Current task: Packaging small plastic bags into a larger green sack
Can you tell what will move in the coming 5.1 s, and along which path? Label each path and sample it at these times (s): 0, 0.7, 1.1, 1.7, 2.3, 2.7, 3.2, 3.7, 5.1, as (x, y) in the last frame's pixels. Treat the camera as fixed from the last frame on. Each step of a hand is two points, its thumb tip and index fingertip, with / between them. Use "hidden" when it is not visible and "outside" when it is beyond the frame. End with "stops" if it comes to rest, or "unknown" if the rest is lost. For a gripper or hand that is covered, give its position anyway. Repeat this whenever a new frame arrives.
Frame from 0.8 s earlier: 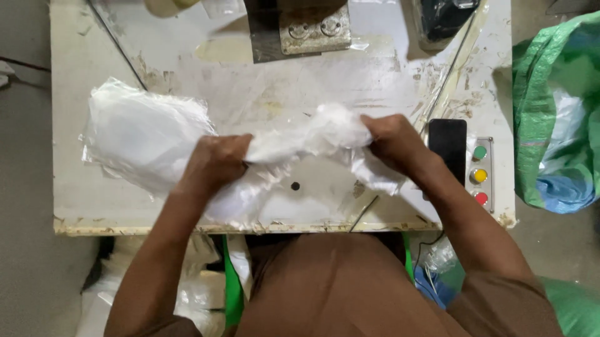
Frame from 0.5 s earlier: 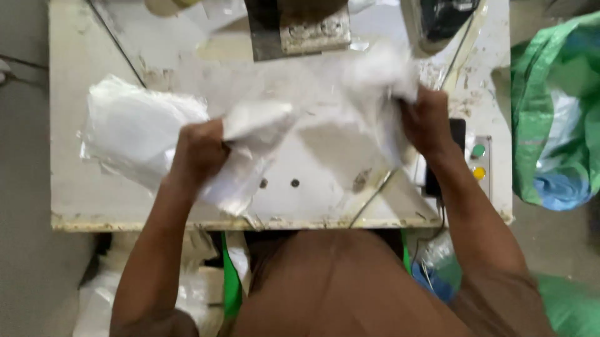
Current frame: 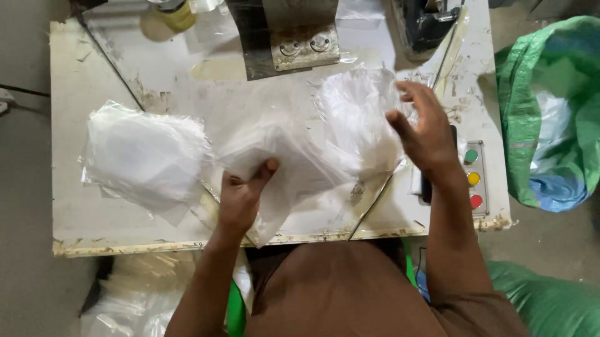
white bundle of small plastic bags: (277, 173) (327, 230) (317, 226) (305, 219) (301, 182) (313, 174) (312, 183) (302, 156) (298, 182)
single clear plastic bag: hidden hidden hidden hidden hidden (175, 199) (285, 194) (291, 158) (297, 177)
left hand: (283, 161)/(279, 156) (304, 227)/(308, 225) (294, 247)/(302, 254) (300, 207)/(294, 201) (267, 184)/(254, 151) (171, 200)/(168, 195) (267, 187)/(276, 184) (301, 205)/(297, 181) (303, 192)/(292, 160)
right hand: (380, 120)/(389, 90) (343, 233)/(327, 219) (348, 217)/(344, 175) (326, 218)/(318, 212) (313, 188)/(316, 164) (309, 186)/(311, 172) (321, 187)/(317, 174) (318, 170)/(306, 153) (300, 216)/(297, 177)

